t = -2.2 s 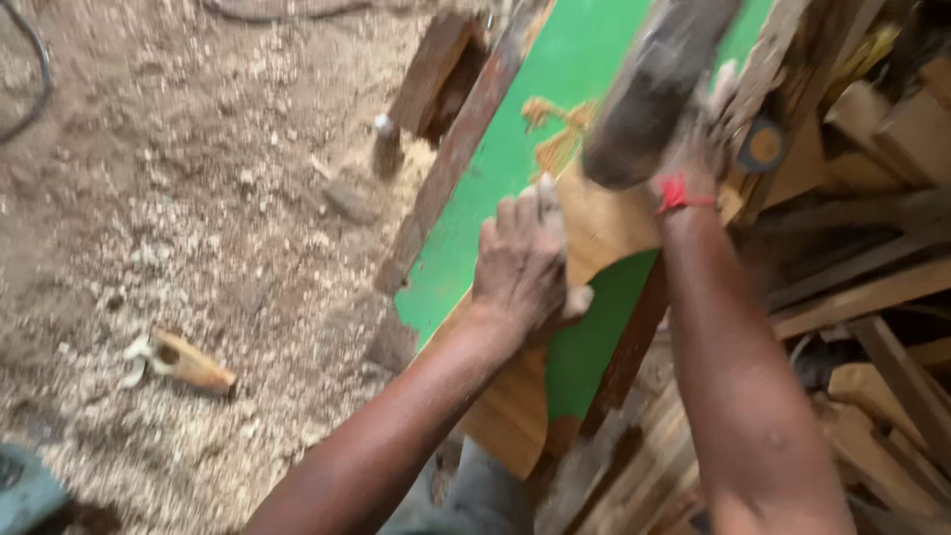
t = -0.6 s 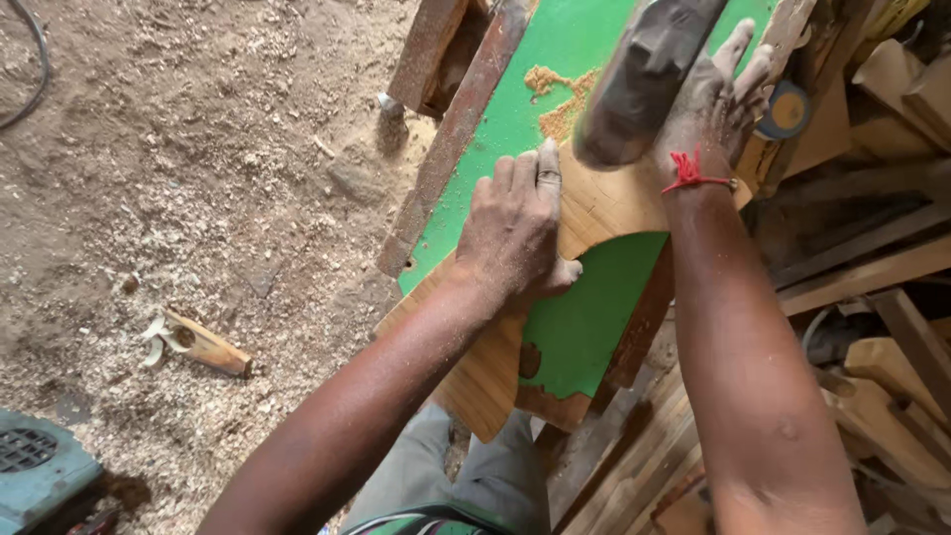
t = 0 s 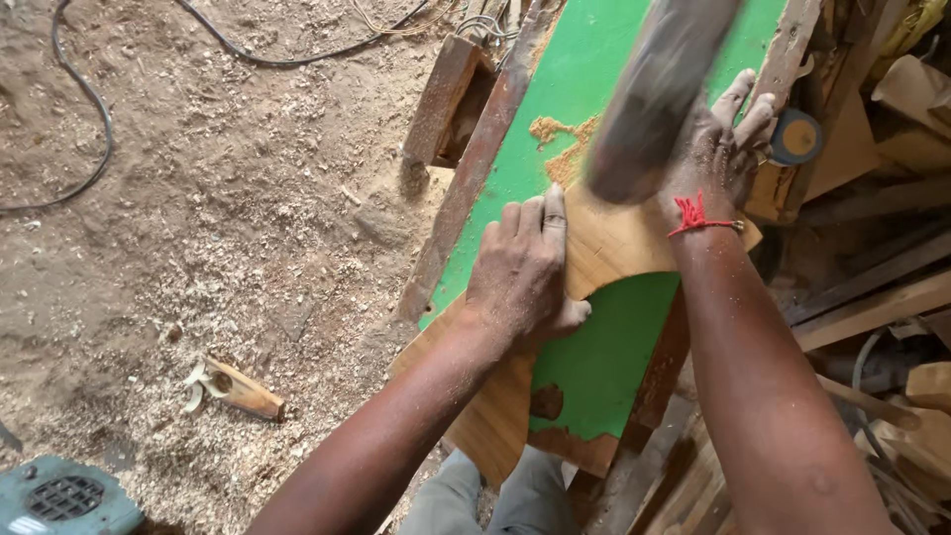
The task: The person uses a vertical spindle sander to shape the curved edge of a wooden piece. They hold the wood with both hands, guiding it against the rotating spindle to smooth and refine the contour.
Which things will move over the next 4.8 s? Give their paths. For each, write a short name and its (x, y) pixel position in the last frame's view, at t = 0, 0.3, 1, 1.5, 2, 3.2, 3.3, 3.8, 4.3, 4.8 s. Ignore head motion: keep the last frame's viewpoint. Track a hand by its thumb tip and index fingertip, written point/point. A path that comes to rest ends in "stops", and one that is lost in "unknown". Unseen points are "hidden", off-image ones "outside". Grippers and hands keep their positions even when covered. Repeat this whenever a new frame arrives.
curved wooden board: (547, 308) (546, 307) (538, 302) (539, 301) (540, 300) (538, 290) (538, 290) (531, 290) (527, 290) (523, 289)
left hand: (582, 313)/(547, 180) (583, 313)/(546, 183) (575, 314)/(547, 184) (575, 311)/(547, 186) (575, 313)/(545, 183) (574, 303)/(542, 181) (574, 305)/(544, 181) (569, 302)/(542, 180) (564, 302)/(542, 193) (560, 302)/(536, 180)
right hand: (679, 138)/(700, 80) (690, 130)/(699, 94) (681, 113)/(695, 96) (679, 116)/(695, 94) (672, 108)/(699, 51) (641, 129)/(681, 63) (638, 126)/(711, 48) (648, 126)/(653, 70) (637, 150)/(653, 87) (634, 129)/(652, 83)

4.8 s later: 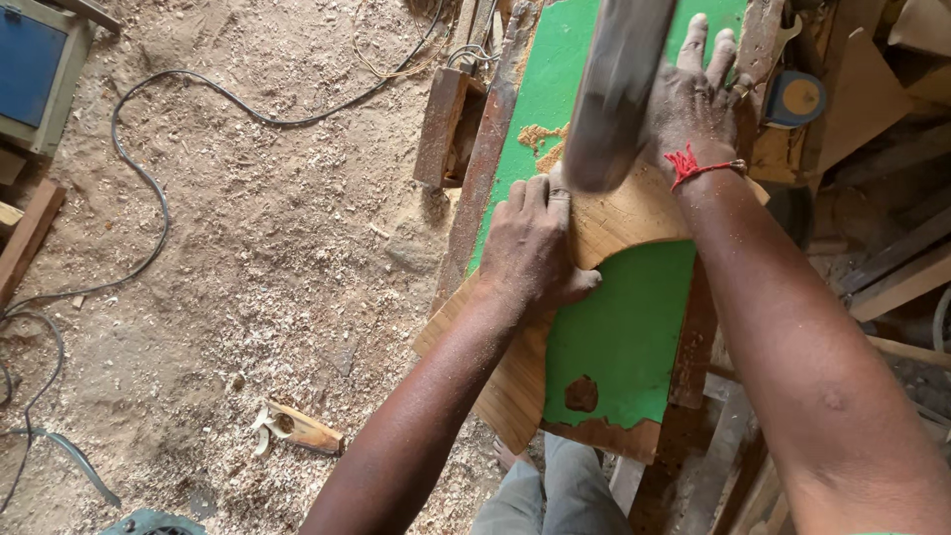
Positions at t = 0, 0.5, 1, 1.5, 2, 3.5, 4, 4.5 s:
curved wooden board: (559, 275) (560, 274) (562, 271) (562, 262) (563, 257) (573, 250) stops
left hand: (595, 279)/(553, 164) (595, 282)/(551, 165) (599, 281)/(554, 160) (593, 281)/(560, 163) (597, 281)/(566, 162) (605, 285)/(587, 169) (600, 284)/(594, 166) (602, 283)/(598, 166)
right hand: (646, 104)/(656, 57) (695, 86)/(711, 14) (697, 88)/(716, 14) (704, 82)/(722, 21) (714, 77)/(748, 10) (716, 99)/(737, 49) (714, 105)/(722, 78) (719, 106)/(735, 84)

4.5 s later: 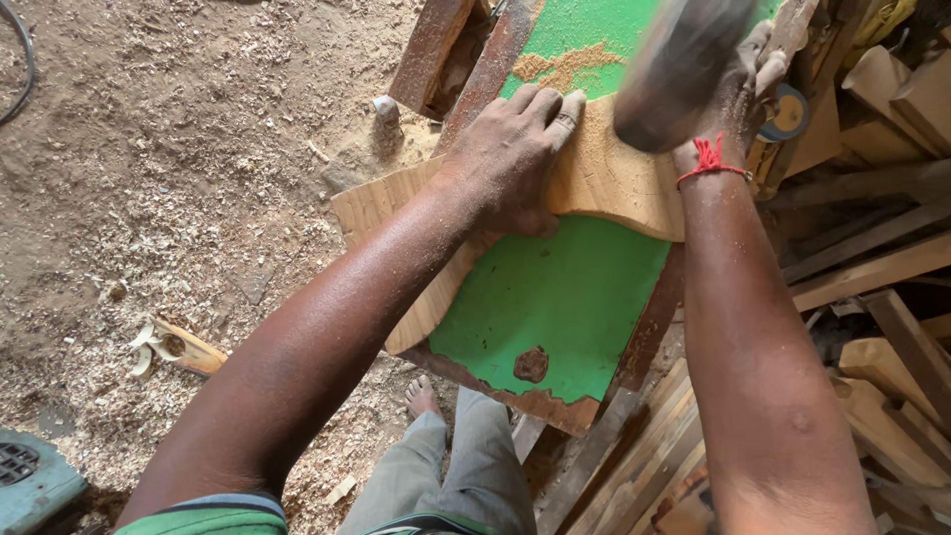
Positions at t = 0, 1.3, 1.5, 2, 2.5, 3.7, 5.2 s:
curved wooden board: (520, 187) (538, 189) (539, 187) (537, 181) (541, 189) (540, 176) (536, 174)
left hand: (547, 224)/(573, 85) (561, 230)/(593, 106) (559, 230)/(595, 106) (559, 232)/(598, 105) (602, 253)/(584, 85) (590, 234)/(596, 86) (575, 230)/(598, 92)
right hand: (694, 70)/(714, 51) (731, 89)/(727, 71) (728, 90)/(726, 72) (730, 94)/(729, 75) (727, 90)/(724, 71) (732, 79)/(783, 33) (707, 107)/(709, 79)

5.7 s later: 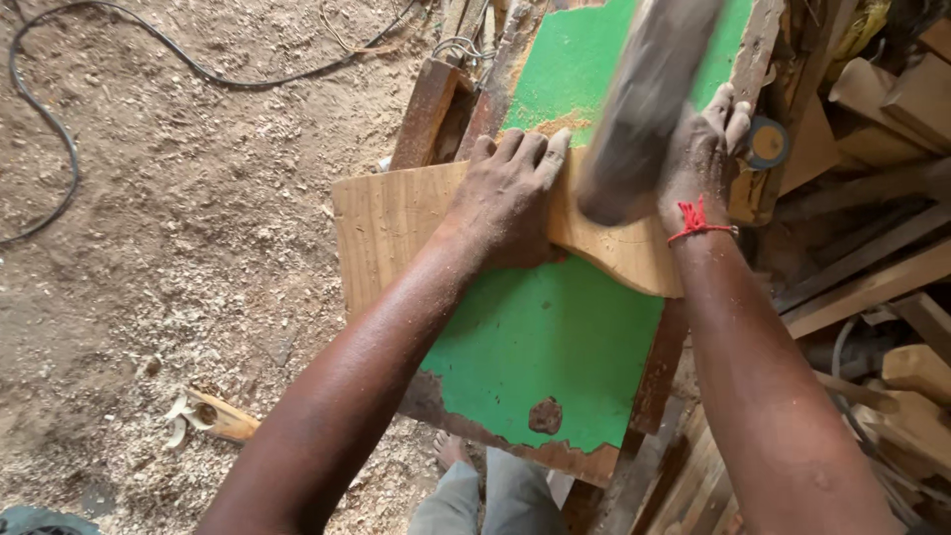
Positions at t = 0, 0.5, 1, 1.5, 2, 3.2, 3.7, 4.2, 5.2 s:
curved wooden board: (516, 208) (517, 207) (506, 208) (503, 210) (503, 213) (518, 197) (520, 197) (514, 195) (529, 176)
left hand: (556, 258)/(560, 129) (563, 263)/(561, 125) (555, 264)/(554, 143) (548, 268)/(548, 153) (544, 273)/(550, 161) (540, 266)/(565, 147) (551, 271)/(568, 145) (545, 280)/(555, 145) (548, 262)/(580, 138)
right hand: (692, 131)/(684, 106) (661, 107)/(662, 94) (655, 110)/(659, 101) (649, 122)/(656, 107) (656, 127)/(657, 117) (687, 135)/(695, 110) (694, 135)/(699, 114) (685, 139)/(690, 119) (703, 126)/(710, 106)

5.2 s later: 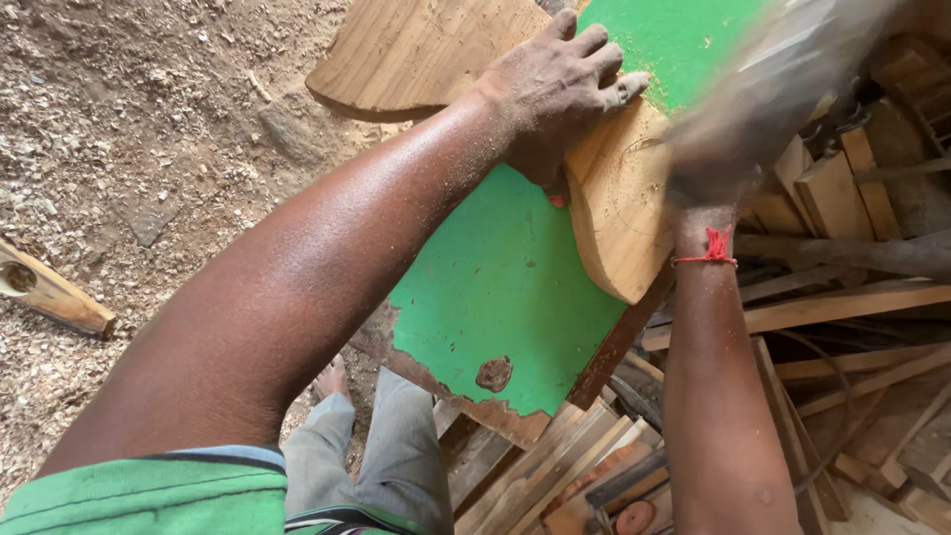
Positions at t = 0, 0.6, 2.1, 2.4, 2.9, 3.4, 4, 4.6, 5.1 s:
curved wooden board: (547, 101) (547, 95) (548, 86) (542, 87) (502, 106) (493, 96) stops
left hand: (546, 200)/(638, 72) (544, 200)/(639, 71) (537, 189)/(640, 76) (532, 191)/(636, 73) (500, 194)/(576, 87) (493, 187)/(564, 96) (478, 188)/(560, 103) (484, 176)/(557, 93) (482, 184)/(547, 96)
right hand: (727, 117)/(736, 100) (721, 119)/(731, 103) (716, 122)/(726, 110) (712, 139)/(726, 131) (638, 136)/(659, 128) (633, 136)/(644, 127) (624, 140)/(628, 128) (635, 137)/(630, 133) (628, 145)/(627, 138)

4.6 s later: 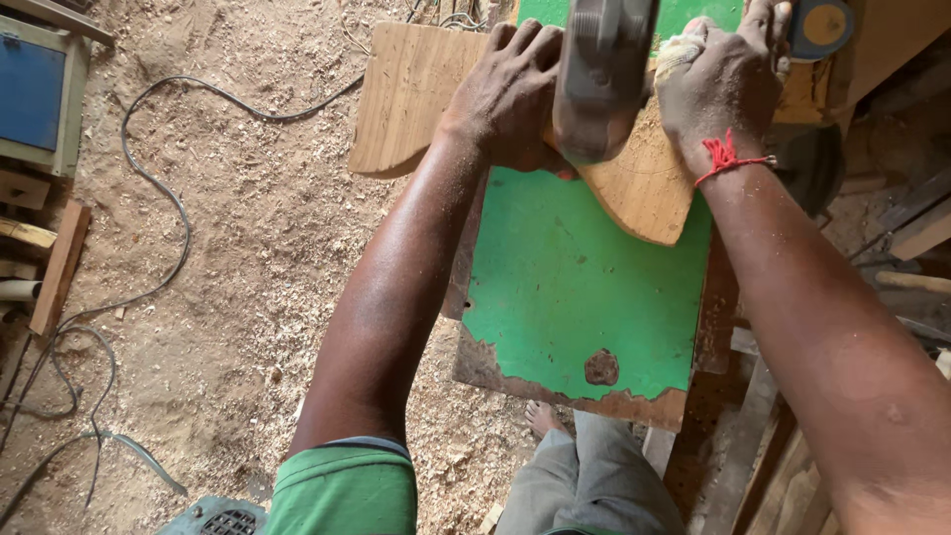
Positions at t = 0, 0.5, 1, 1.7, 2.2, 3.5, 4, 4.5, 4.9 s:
curved wooden board: (535, 101) (530, 100) (549, 82) (548, 81) (537, 106) (546, 110) (540, 112) (535, 111) (531, 111)
left hand: (564, 168)/(584, 57) (564, 176)/(576, 66) (582, 169)/(619, 15) (581, 169)/(630, 21) (568, 193)/(591, 83) unknown
right hand: (696, 34)/(693, 33) (696, 46)/(695, 39) (661, 79)/outside (693, 40)/outside (685, 72)/(705, 50) (709, 89)/(714, 105) (700, 93)/(707, 104) (694, 97)/(702, 100) (686, 96)/(697, 106)

